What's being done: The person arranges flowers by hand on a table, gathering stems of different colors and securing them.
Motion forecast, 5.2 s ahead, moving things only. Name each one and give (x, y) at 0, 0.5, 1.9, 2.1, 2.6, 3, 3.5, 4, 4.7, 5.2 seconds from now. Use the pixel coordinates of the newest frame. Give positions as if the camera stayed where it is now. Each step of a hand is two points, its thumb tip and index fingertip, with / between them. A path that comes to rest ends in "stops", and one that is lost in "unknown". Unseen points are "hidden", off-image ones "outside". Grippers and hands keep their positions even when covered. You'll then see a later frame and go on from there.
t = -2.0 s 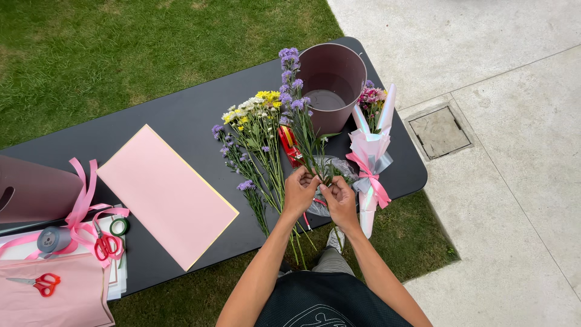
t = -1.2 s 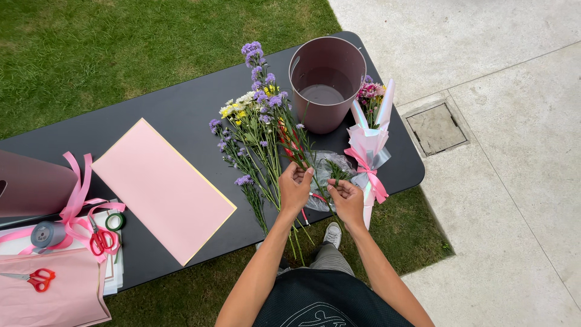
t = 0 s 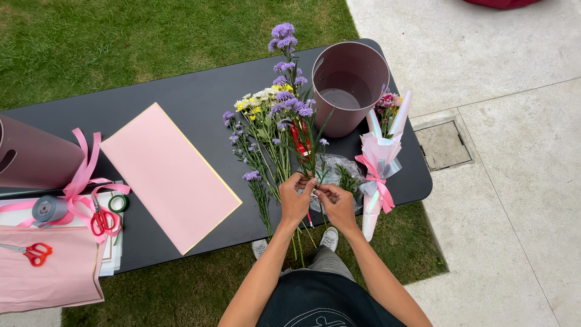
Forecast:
long-stemmed purple flower bunch: (300, 123) (310, 110) (332, 115) (363, 113) (375, 127) (304, 139) (262, 152) (224, 152) (222, 172) (246, 164)
short purple flower sprig: (260, 196) (260, 196) (260, 196) (260, 196) (260, 196) (260, 196) (260, 196) (260, 196) (265, 195) (253, 181)
left hand: (314, 180)/(312, 177) (314, 174)/(314, 172) (324, 188)/(326, 188) (317, 194)/(315, 195) (346, 201)/(338, 191) (317, 196)/(314, 188) (277, 203)/(277, 199) (245, 197)/(245, 192) (242, 216)/(241, 210) (261, 212)/(259, 206)
right hand: (318, 191)/(315, 186) (325, 184)/(322, 180) (332, 186)/(330, 180) (353, 185)/(352, 179) (368, 199)/(364, 194) (325, 207)/(320, 199) (282, 216)/(280, 211) (280, 221)/(282, 215) (275, 219)/(280, 217) (261, 213)/(264, 209)

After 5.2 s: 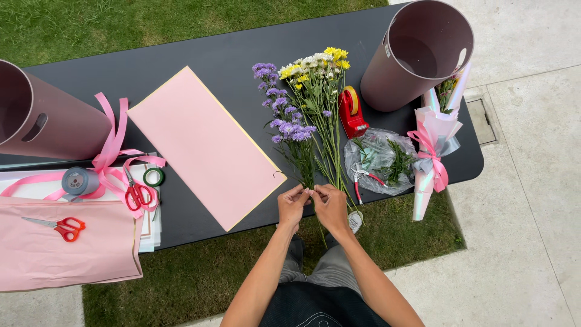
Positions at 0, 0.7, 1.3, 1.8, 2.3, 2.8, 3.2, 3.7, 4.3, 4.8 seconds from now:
long-stemmed purple flower bunch: (294, 138) (299, 127) (314, 121) (315, 121) (329, 124) (294, 137) (300, 131) (299, 135) (316, 130) (304, 141)
left hand: (308, 189)/(304, 183) (313, 184)/(313, 175) (318, 186)/(317, 174) (318, 188)/(318, 175) (321, 188)/(319, 180) (326, 171)/(315, 183) (330, 167)/(321, 179) (326, 171)/(320, 182) (332, 187)/(329, 172) (331, 186)/(329, 183)
right hand: (313, 191)/(314, 186) (317, 176)/(319, 171) (318, 177)/(322, 172) (316, 180)/(325, 173) (320, 180)/(319, 179) (325, 182)/(320, 175) (326, 182)/(324, 174) (326, 185)/(322, 181) (335, 184)/(328, 187) (336, 192)/(332, 188)

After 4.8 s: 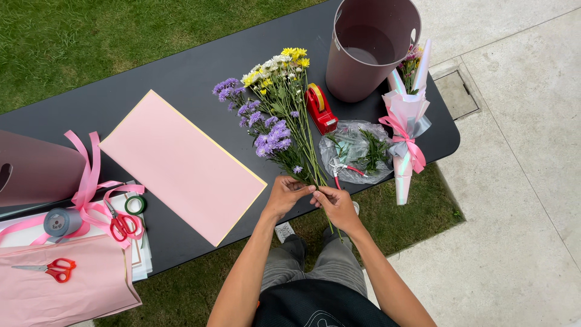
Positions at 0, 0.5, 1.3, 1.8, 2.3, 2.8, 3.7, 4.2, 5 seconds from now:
long-stemmed purple flower bunch: (278, 147) (279, 156) (293, 177) (297, 187) (309, 201) (287, 226) (272, 216) stops
strip of clear tape: hidden hidden hidden hidden hidden hidden hidden (327, 117) (334, 134)
left hand: (312, 187)/(310, 184) (321, 189)/(318, 189) (340, 194)/(341, 176) (336, 182)/(337, 180) (345, 175)/(342, 178) (316, 194)/(313, 204) (306, 192)/(303, 199) (309, 188)/(305, 195) (312, 192)/(307, 195)
right hand: (316, 192)/(313, 189) (322, 196)/(324, 188) (342, 195)/(339, 193) (357, 180)/(351, 167) (357, 168)/(352, 163) (392, 229)/(389, 234) (324, 114)/(328, 117) (327, 115)/(329, 119) (338, 139)/(335, 140)

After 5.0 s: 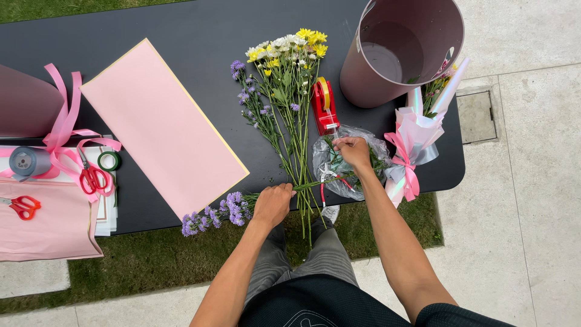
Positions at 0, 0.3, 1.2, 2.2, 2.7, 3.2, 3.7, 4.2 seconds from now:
long-stemmed purple flower bunch: (249, 203) (248, 205) (250, 201) (249, 191) (266, 183) (278, 181) (279, 181) (294, 184)
strip of clear tape: (334, 135) (335, 146) (333, 132) (349, 122) (340, 161) (338, 163) (337, 171) hidden
left hand: (293, 193)/(287, 193) (292, 194)/(287, 192) (294, 194)/(289, 191) (295, 180)/(289, 181) (314, 167)/(308, 166) (329, 168)/(320, 176) (336, 161)/(322, 184) (346, 175)/(330, 196)
right hand: (337, 142)/(333, 141) (339, 153)/(335, 153) (333, 132)/(334, 133) (354, 122)/(349, 111) (336, 170)/(350, 157) (339, 165)/(356, 166) (345, 171)/(362, 178) (356, 190)/(373, 203)

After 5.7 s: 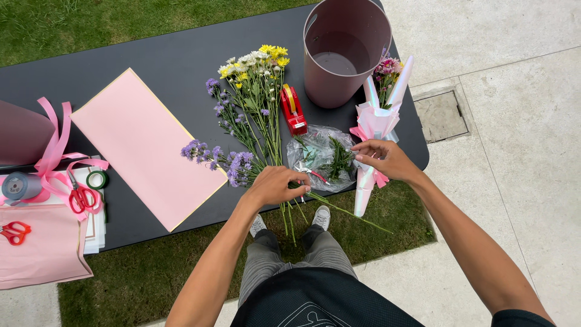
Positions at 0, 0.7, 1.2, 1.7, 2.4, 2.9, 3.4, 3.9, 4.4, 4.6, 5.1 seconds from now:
long-stemmed purple flower bunch: (254, 173) (256, 172) (257, 181) (255, 180) (254, 175) (259, 188) (262, 182) (269, 181) (276, 166) (278, 161) (282, 165)
strip of clear tape: (354, 154) (316, 174) (311, 178) (313, 170) (313, 166) (313, 164) hidden hidden hidden hidden hidden
left hand: (307, 187)/(305, 191) (311, 184)/(309, 186) (310, 167)/(309, 173) (313, 166)/(307, 166) (309, 167)/(306, 164) (310, 165)/(306, 160) (313, 159)/(315, 165) (318, 158)/(315, 159) (324, 153)/(327, 144) (331, 150)/(334, 147) (334, 155)/(336, 144)
right hand: (357, 158)/(354, 149) (319, 174)/(319, 172) (314, 187)/(312, 182) (325, 183)/(318, 177) (318, 167)/(310, 167) (318, 167)/(316, 164) (321, 159)/(320, 158) (325, 160)/(324, 157) (337, 151)/(338, 147) (340, 151)/(341, 144) (343, 149)/(341, 147)

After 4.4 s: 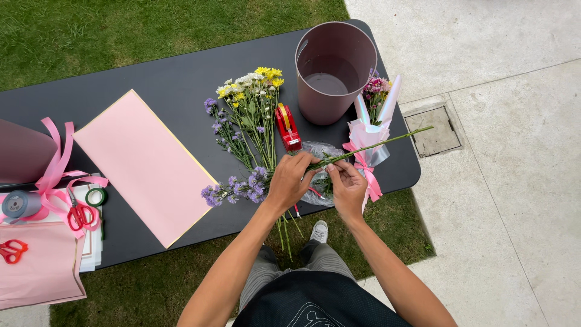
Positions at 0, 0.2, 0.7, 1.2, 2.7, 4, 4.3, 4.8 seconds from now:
long-stemmed purple flower bunch: (270, 182) (272, 177) (275, 180) (275, 183) (299, 205) (241, 160) (220, 168) (206, 162)
left hand: (316, 168)/(319, 160) (322, 166)/(325, 163) (326, 170)/(328, 160) (322, 171)/(326, 172) (329, 179)/(343, 187) (247, 197)/(239, 185) (245, 201)/(246, 197) (228, 195)/(228, 192)
right hand: (329, 166)/(329, 163) (331, 166)/(333, 159) (334, 165)/(333, 162) (331, 171)/(332, 168) (340, 179)/(338, 181) (266, 204)/(267, 198) (242, 209)/(242, 202) (259, 179)/(264, 176)

